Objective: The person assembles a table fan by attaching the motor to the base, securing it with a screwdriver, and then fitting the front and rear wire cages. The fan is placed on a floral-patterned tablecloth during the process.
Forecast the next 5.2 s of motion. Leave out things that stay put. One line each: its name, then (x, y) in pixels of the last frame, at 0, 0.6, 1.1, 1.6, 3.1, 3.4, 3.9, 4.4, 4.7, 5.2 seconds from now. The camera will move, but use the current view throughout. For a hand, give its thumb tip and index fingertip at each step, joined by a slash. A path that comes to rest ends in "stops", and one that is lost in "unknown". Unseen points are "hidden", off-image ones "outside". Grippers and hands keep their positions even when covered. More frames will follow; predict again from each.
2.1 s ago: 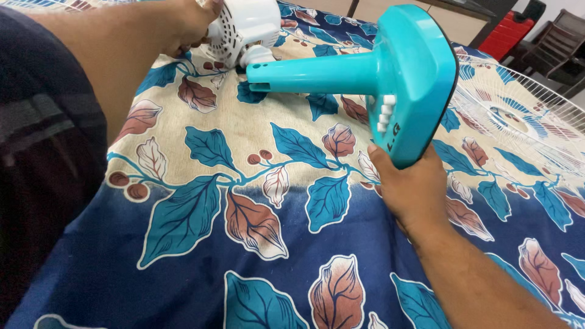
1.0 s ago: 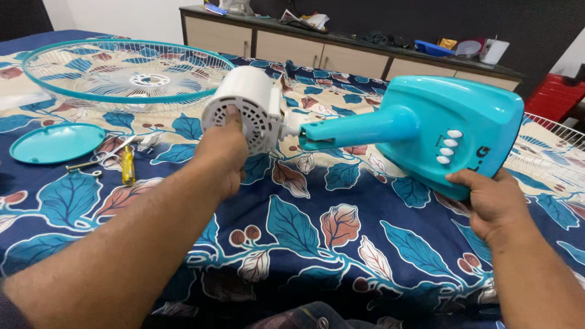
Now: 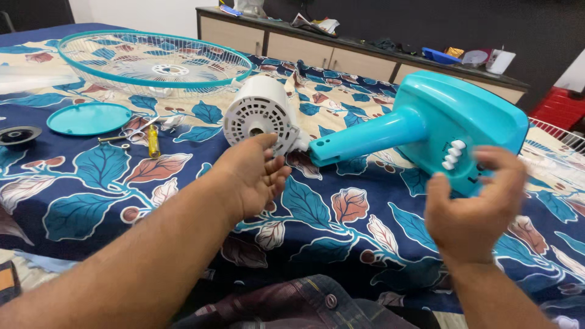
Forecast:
teal fan base with stand: (439, 130) (441, 133) (434, 132) (435, 128) (436, 129) (425, 128) (420, 127) (415, 124) stops
white fan motor: (261, 117) (267, 119) (262, 116) (256, 111) (250, 112) (251, 111) (254, 112) (243, 115) (239, 113) (239, 113)
long metal bolt: (112, 139) (112, 139) (112, 139) (112, 139) (112, 139) (112, 139) (112, 139) (112, 139) (120, 137) (133, 133)
left hand: (274, 133)/(274, 151) (258, 96)/(209, 69) (276, 137)/(265, 98) (269, 126)/(247, 90) (259, 125)/(241, 91) (260, 125)/(242, 90) (267, 119)/(246, 86) (221, 96)/(201, 87) (128, 112)/(126, 110) (132, 138)/(124, 136)
right hand: (446, 175)/(482, 153) (368, 128)/(363, 135) (360, 128)/(359, 131) (364, 111)/(358, 116) (362, 104)/(359, 109) (351, 104)/(346, 108) (348, 103)/(338, 112) (291, 149)/(295, 150) stops

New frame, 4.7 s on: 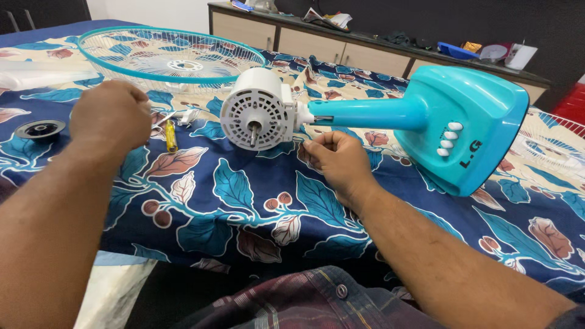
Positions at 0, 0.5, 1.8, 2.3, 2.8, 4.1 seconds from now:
long metal bolt: (142, 131) (152, 126) (286, 136) (333, 135) (352, 137) (348, 92)
left hand: (147, 105)/(145, 103) (151, 132)/(143, 129) (276, 135)/(269, 137) (226, 110)/(214, 115) (158, 141)/(140, 142) (316, 108)/(316, 125)
right hand: (307, 142)/(310, 146) (309, 143)/(311, 146) (297, 151)/(311, 125) (323, 137)/(335, 121) (345, 137)/(354, 131) (347, 87)/(357, 82)

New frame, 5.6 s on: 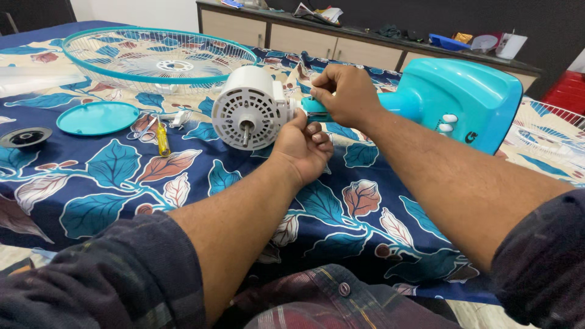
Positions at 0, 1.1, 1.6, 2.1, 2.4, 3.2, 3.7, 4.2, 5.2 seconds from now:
white fan motor: (250, 107) (250, 101) (251, 89) (252, 91) (250, 92) (245, 97) stops
long metal bolt: (315, 97) (341, 69) (317, 85) (326, 76) (324, 73) (318, 83) hidden hidden hidden
left hand: (296, 107)/(308, 124) (298, 104)/(309, 125) (303, 103)/(313, 121) (304, 102)/(314, 119) (302, 102)/(314, 118) (341, 114)/(338, 130) (313, 108)/(310, 120) (313, 110)/(312, 119) (321, 146)/(331, 142)
right hand: (313, 91)/(317, 86) (345, 60)/(350, 58) (319, 79)/(322, 73) (331, 69)/(335, 65) (329, 71)/(333, 68) (322, 77)/(324, 71) (325, 93)/(311, 89) (327, 108)/(314, 102) (323, 151)/(322, 146)

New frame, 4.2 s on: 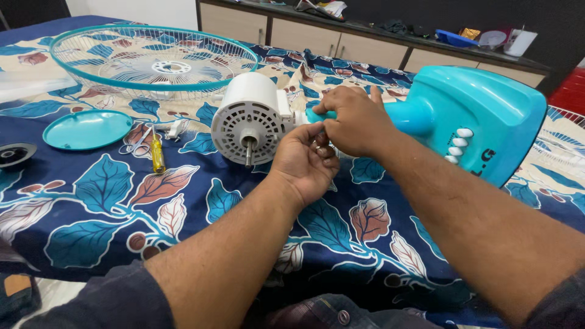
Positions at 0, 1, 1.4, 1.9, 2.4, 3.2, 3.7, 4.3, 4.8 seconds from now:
teal fan base with stand: (452, 119) (461, 131) (461, 131) (461, 131) (443, 124) (443, 120) (460, 101) (432, 81) (401, 93)
white fan motor: (251, 117) (251, 117) (251, 117) (251, 117) (255, 127) (254, 124) (263, 115) (262, 106) (253, 98)
left hand: (318, 122)/(316, 132) (325, 158)/(335, 153) (316, 139)/(319, 126) (235, 172)/(255, 99) (236, 161)/(290, 99) (244, 151)/(316, 142) (280, 121)/(330, 115) (309, 121)/(334, 99) (321, 114)/(332, 80)
right hand: (331, 120)/(318, 112) (328, 164)/(327, 157) (394, 132)/(388, 132) (509, 177)/(552, 187) (434, 196)/(453, 176) (436, 189)/(480, 170) (514, 133)/(554, 140) (410, 97)/(461, 82) (323, 142)/(341, 111)

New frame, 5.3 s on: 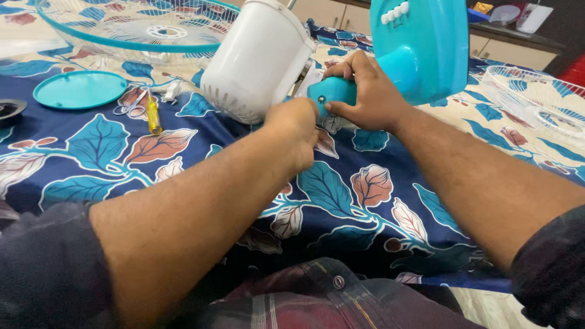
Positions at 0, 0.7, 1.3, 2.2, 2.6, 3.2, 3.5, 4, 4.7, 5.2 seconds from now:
teal fan base with stand: (409, 57) (412, 49) (440, 68) (447, 83) (442, 83) (447, 88) (457, 84) (459, 83) (462, 74) (458, 75)
white fan motor: (258, 64) (253, 73) (251, 74) (251, 75) (248, 74) (251, 74) (263, 83) stops
left hand: (323, 97)/(319, 103) (308, 78)/(316, 84) (311, 78)/(316, 85) (305, 79)/(314, 85) (303, 76)/(311, 81) (282, 77)/(298, 86) (299, 83)/(314, 83) (303, 78)/(324, 81) (325, 84)/(328, 87) (326, 82)/(330, 86)
right hand: (332, 109)/(349, 78) (332, 104)/(340, 63) (323, 105)/(344, 61) (448, 99)/(503, 98) (489, 64)/(505, 81) (395, 64)/(359, 102) (408, 72)/(370, 101) (383, 93)/(369, 113) (365, 64)/(363, 71) (340, 65)/(337, 51)

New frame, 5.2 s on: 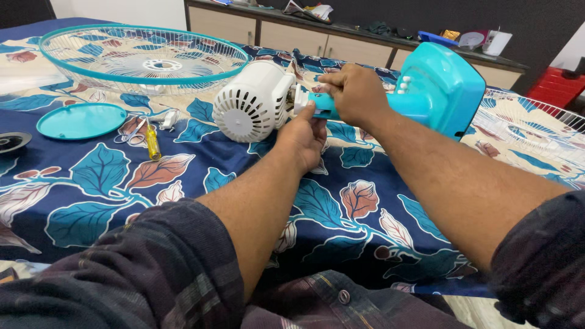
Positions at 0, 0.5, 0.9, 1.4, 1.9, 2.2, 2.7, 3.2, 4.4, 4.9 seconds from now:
right hand: (323, 88)/(320, 76) (318, 91)/(318, 84) (322, 95)/(317, 90) (324, 99)/(318, 93) (317, 97)/(320, 88) (316, 93)/(327, 93) (332, 106)/(334, 120) (317, 108)/(329, 85) (318, 107)/(327, 97) (318, 107)/(319, 97)

